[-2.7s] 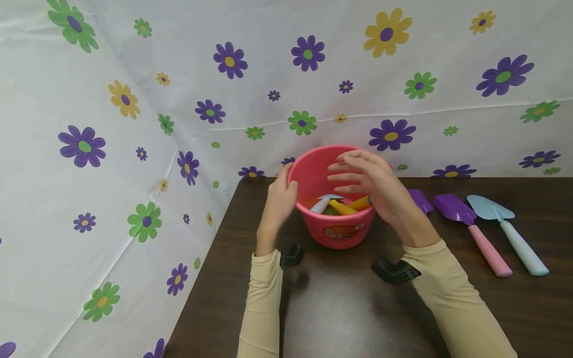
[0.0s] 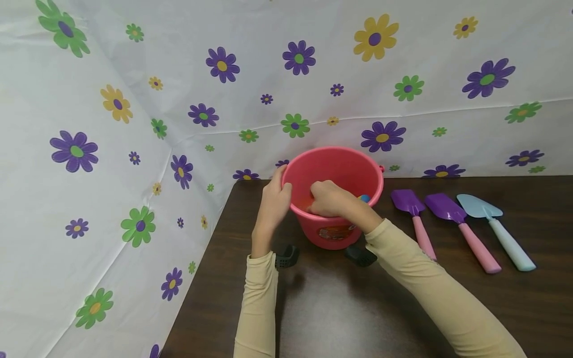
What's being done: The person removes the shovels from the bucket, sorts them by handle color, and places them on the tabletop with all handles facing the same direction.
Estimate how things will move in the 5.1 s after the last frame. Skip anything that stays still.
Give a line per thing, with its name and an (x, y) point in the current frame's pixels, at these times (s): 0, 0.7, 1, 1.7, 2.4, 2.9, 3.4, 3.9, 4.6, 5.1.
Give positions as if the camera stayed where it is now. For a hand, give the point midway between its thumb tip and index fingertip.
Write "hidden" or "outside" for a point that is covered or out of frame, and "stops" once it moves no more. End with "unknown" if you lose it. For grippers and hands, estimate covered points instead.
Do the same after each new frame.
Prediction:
light blue toy shovel: hidden (327, 210) (327, 210) (319, 205) (318, 203) (319, 195) (325, 182) (332, 172) (343, 164) (362, 149)
right hand: (311, 211) (317, 205) (319, 202) (318, 206) (318, 200) (326, 186) (336, 168) (354, 159) (376, 153) (401, 151)

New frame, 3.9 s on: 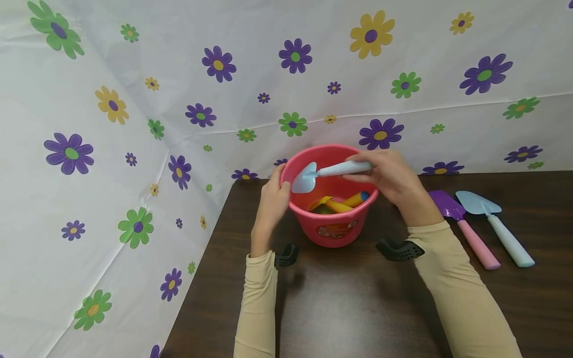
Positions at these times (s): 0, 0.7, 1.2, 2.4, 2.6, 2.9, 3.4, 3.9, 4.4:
light blue toy shovel: (329, 171) (341, 162) (359, 147) (403, 145) (409, 145) (417, 146) (429, 149) (441, 155) (460, 158)
right hand: (351, 157) (374, 151) (399, 149) (426, 150) (432, 151) (440, 151) (453, 153) (461, 158) (485, 159)

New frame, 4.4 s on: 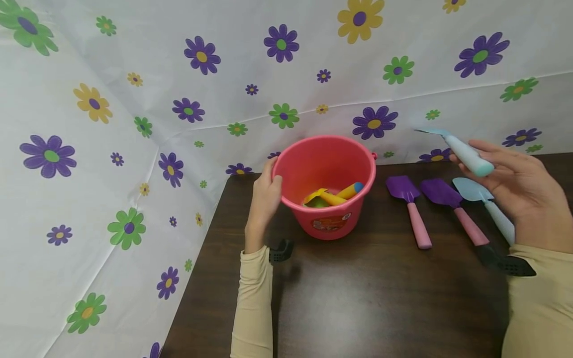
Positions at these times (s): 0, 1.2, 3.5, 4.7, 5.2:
light blue toy shovel: (455, 145) (516, 156) hidden (523, 197) (523, 197)
right hand: (481, 145) (550, 151) unknown

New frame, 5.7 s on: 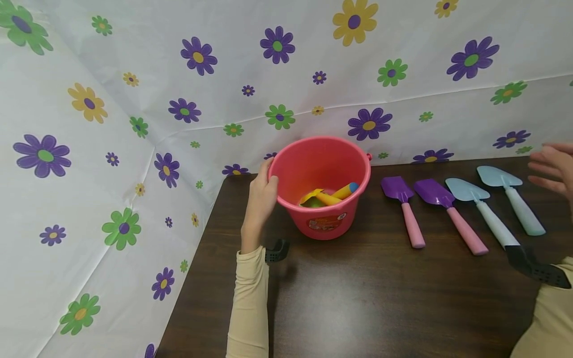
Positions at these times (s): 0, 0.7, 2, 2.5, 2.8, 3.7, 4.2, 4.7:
right hand: (548, 144) (522, 136) (413, 163) (407, 166) (405, 167) (391, 166) (355, 157) (338, 162)

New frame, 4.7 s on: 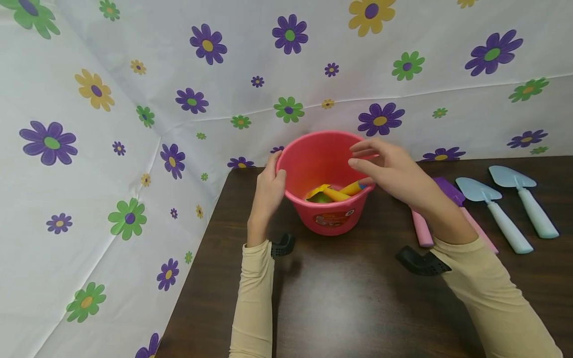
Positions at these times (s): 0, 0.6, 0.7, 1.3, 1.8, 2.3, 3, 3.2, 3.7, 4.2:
green shovel with yellow handle: (343, 193) (343, 193) (343, 193) (343, 193) (339, 193) (340, 190) (340, 188) (339, 187) (332, 184) (332, 183)
right hand: (350, 158) (332, 168) (331, 168) (333, 181) (344, 184) (348, 176) (344, 180) (341, 179) (335, 170) (334, 176)

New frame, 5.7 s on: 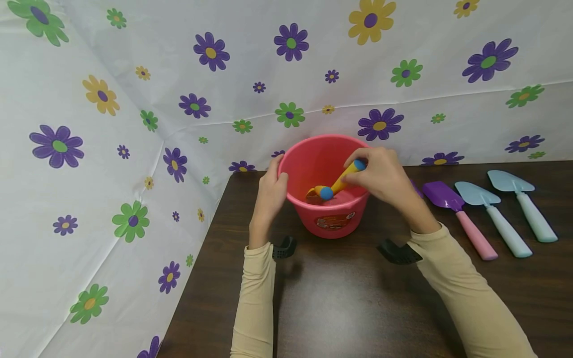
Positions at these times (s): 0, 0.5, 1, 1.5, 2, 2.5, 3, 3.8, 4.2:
green shovel with yellow handle: (338, 185) (341, 182) (345, 180) (348, 179) (355, 177) (360, 170) (363, 163) (390, 146) (405, 139)
yellow toy rake: (319, 192) (320, 185) (321, 182) (324, 178) (328, 178) (333, 195) stops
right hand: (346, 173) (357, 170) (363, 169) (371, 168) (380, 165) (386, 159) (397, 155) (418, 143) (430, 139)

